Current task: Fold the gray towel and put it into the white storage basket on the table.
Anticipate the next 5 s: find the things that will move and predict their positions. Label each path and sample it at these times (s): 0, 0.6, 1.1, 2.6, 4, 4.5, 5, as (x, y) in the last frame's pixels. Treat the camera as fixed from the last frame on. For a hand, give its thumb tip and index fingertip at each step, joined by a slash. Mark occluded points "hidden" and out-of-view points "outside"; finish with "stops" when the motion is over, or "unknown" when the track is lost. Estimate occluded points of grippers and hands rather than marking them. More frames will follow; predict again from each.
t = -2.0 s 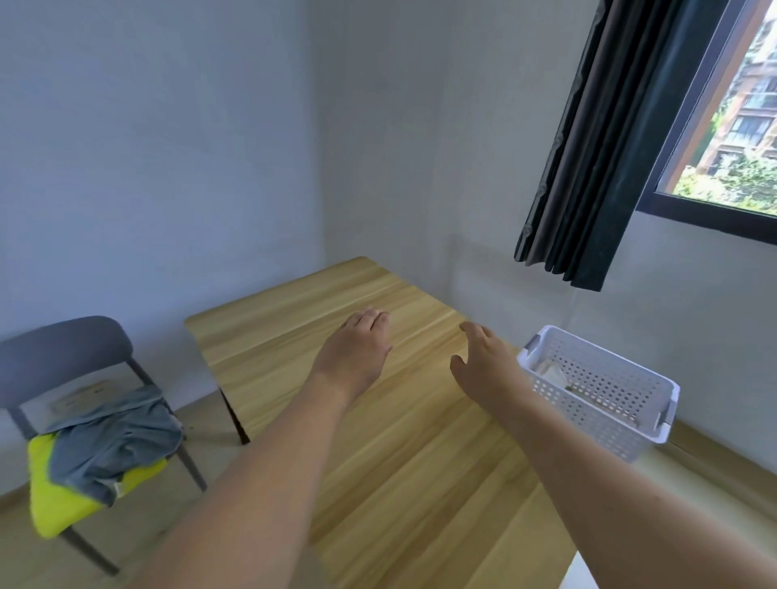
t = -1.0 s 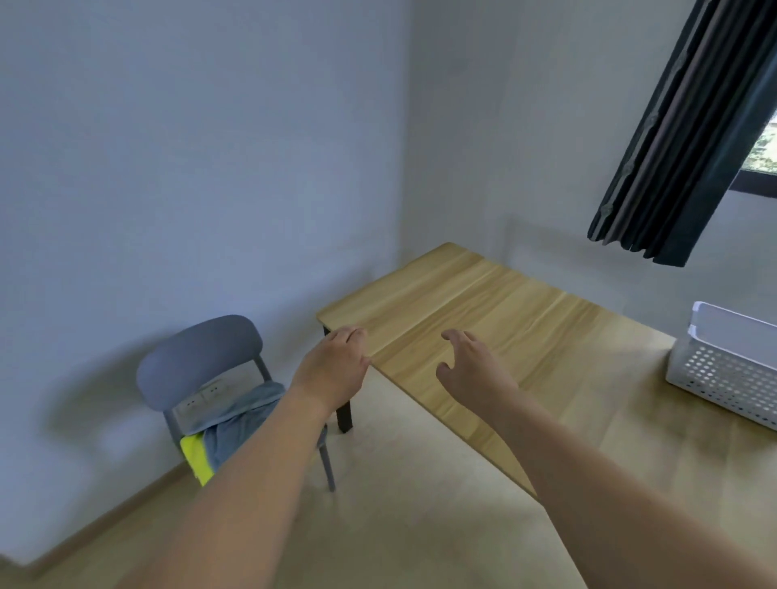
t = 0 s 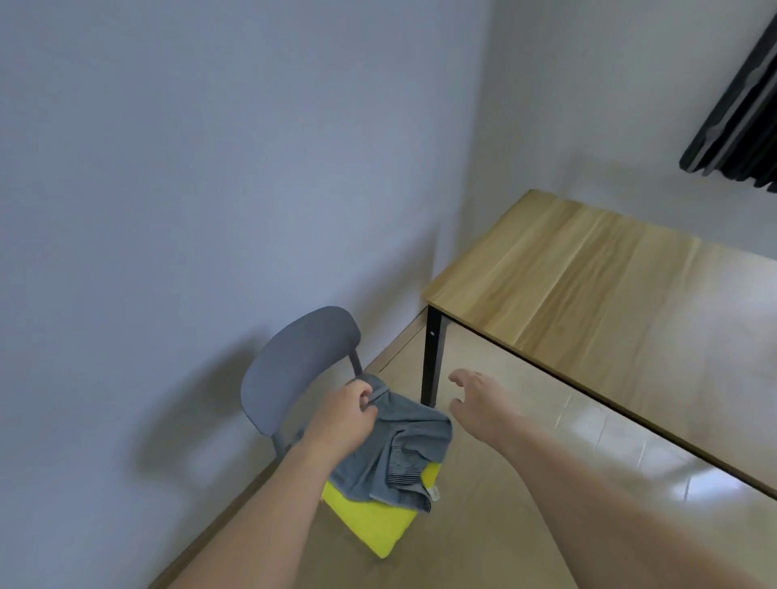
gray towel: (391, 447) (391, 447) (391, 447) (352, 522) (314, 551) outside outside
left hand: (371, 405)/(372, 391) (394, 491)/(404, 488) (392, 499)/(397, 500) outside outside outside outside
right hand: (456, 397)/(450, 372) (426, 474)/(418, 455) (423, 459)/(418, 456) (471, 472)/(459, 507) outside outside outside

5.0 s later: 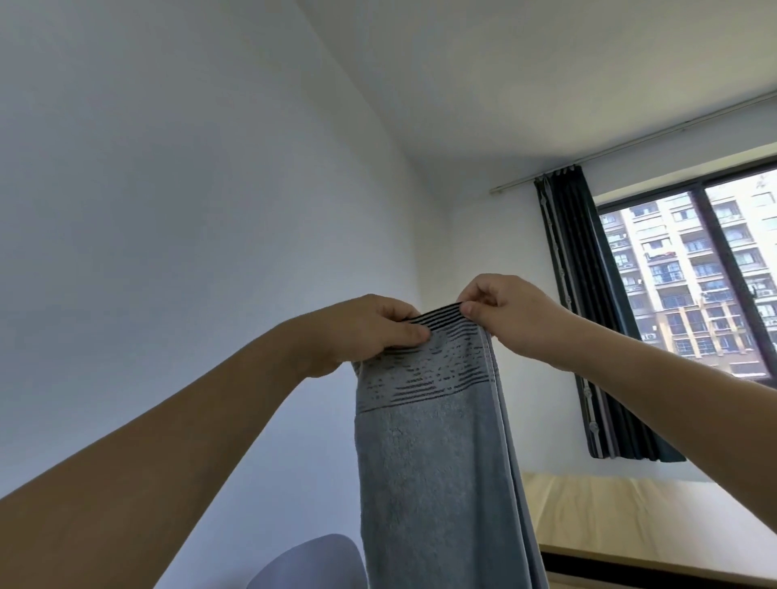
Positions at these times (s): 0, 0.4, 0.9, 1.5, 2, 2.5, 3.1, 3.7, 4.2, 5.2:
gray towel: (439, 474) (439, 479) (426, 486) (433, 498) (436, 507) (403, 490) outside outside outside outside
left hand: (431, 329)/(435, 341) (419, 334)/(410, 327) (420, 329)/(411, 304) (421, 375)/(427, 391) (387, 382)/(383, 391) (359, 360)/(366, 360) outside outside outside outside
right hand: (459, 303)/(456, 312) (456, 314)/(450, 321) (453, 323)/(451, 331) (444, 336)/(439, 343) (452, 367)/(449, 376) (443, 358)/(433, 347) outside outside outside outside

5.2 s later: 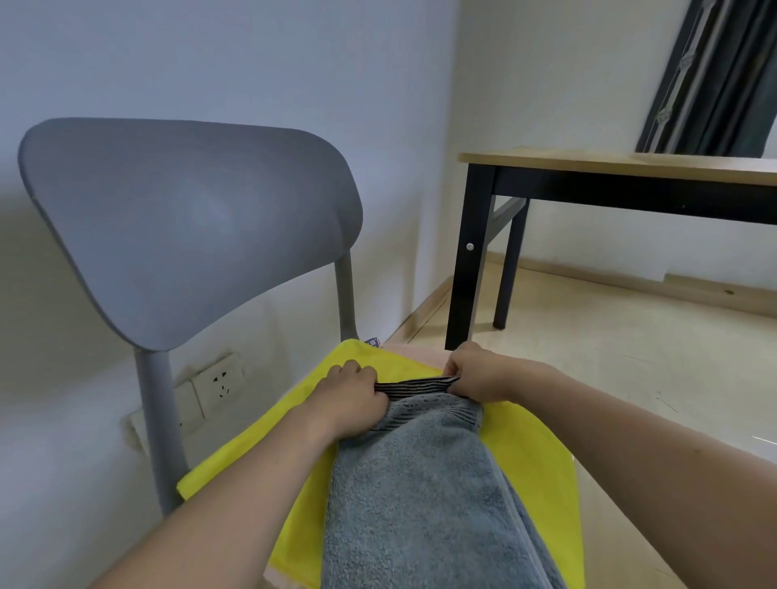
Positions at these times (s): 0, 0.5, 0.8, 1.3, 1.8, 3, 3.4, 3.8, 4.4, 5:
gray towel: (425, 498) (443, 495) hidden hidden hidden (435, 496) (487, 386) (481, 547) (495, 412) hidden
left hand: (376, 390)/(369, 387) (391, 361)/(393, 367) (479, 128)/(622, 127) unknown
right hand: (444, 386)/(443, 383) (487, 356)/(482, 347) outside unknown

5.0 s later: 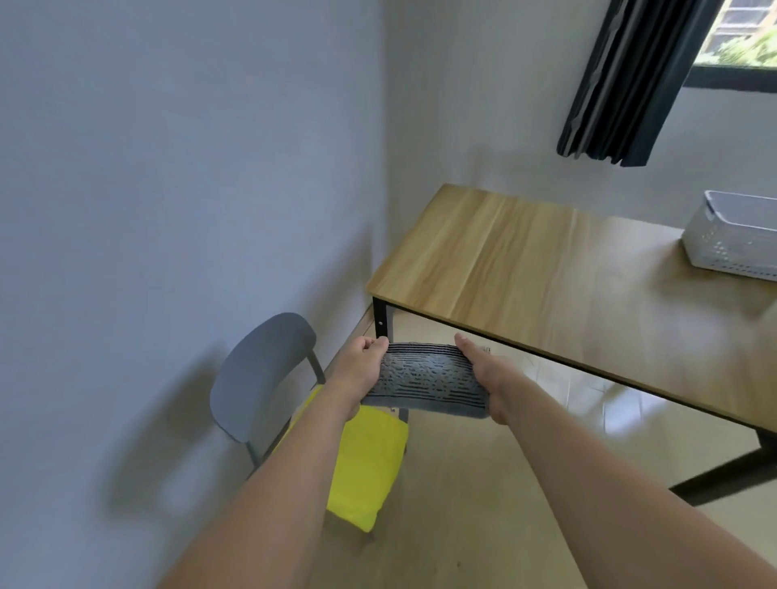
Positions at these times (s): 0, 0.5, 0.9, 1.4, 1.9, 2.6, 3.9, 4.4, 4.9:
gray towel: (425, 379) (546, 344) (677, 340) outside outside outside outside outside outside
left hand: (386, 334)/(389, 353) (502, 295)/(497, 312) (610, 294)/(613, 311) (740, 272)/(738, 289) outside outside outside outside/(761, 253) (763, 254)/(751, 262)
right hand: (452, 334)/(452, 365) (571, 301)/(552, 334) (685, 293)/(669, 334) outside/(771, 306) outside outside outside (776, 226)/outside (764, 232)/(751, 237)

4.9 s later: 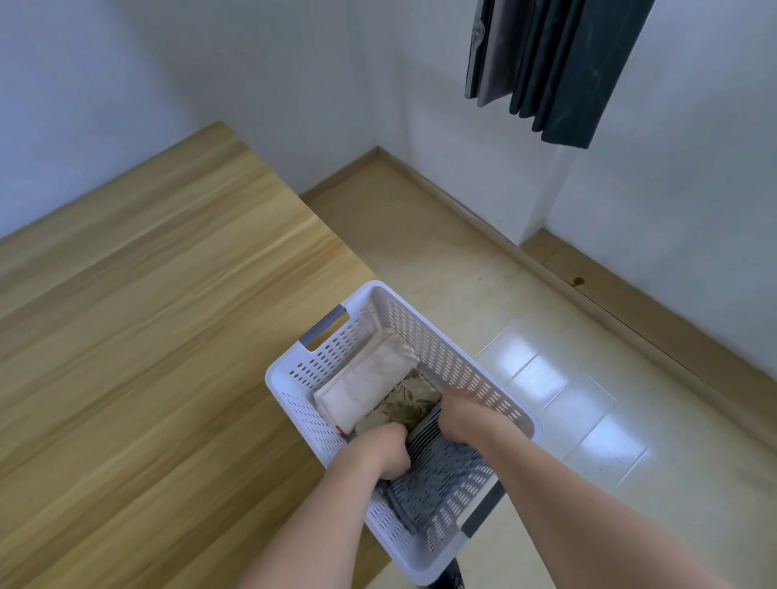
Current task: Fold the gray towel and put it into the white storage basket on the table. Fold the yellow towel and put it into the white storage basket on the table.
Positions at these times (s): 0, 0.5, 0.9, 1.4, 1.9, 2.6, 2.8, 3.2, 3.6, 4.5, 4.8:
left hand: (399, 454)/(398, 451) (386, 420)/(388, 413) (217, 461)/(227, 424) outside outside outside outside outside outside outside outside
right hand: (446, 412)/(446, 405) (460, 401)/(447, 394) (304, 460)/(311, 430) outside/(47, 574) outside outside outside outside outside outside outside

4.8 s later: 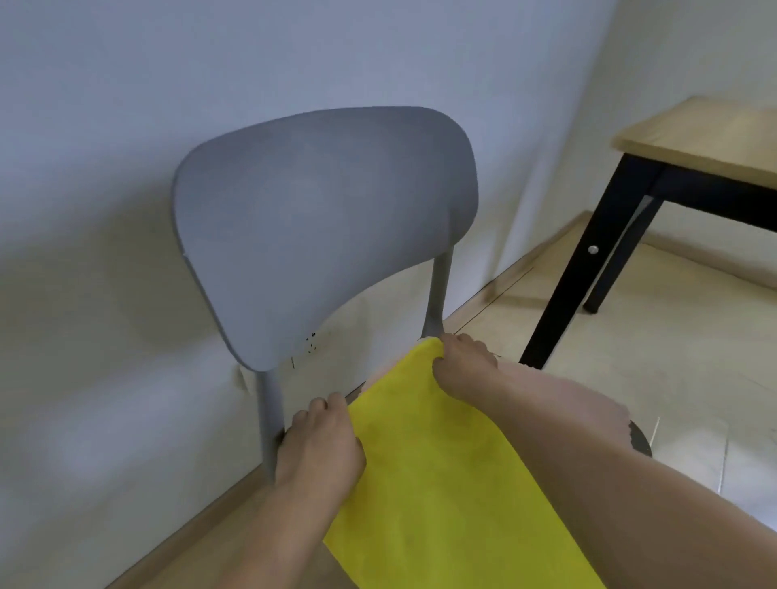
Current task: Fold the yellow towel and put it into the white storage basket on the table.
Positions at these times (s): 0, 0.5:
yellow towel: (449, 486) (453, 511)
left hand: (340, 430)/(340, 415) (351, 422)/(370, 429)

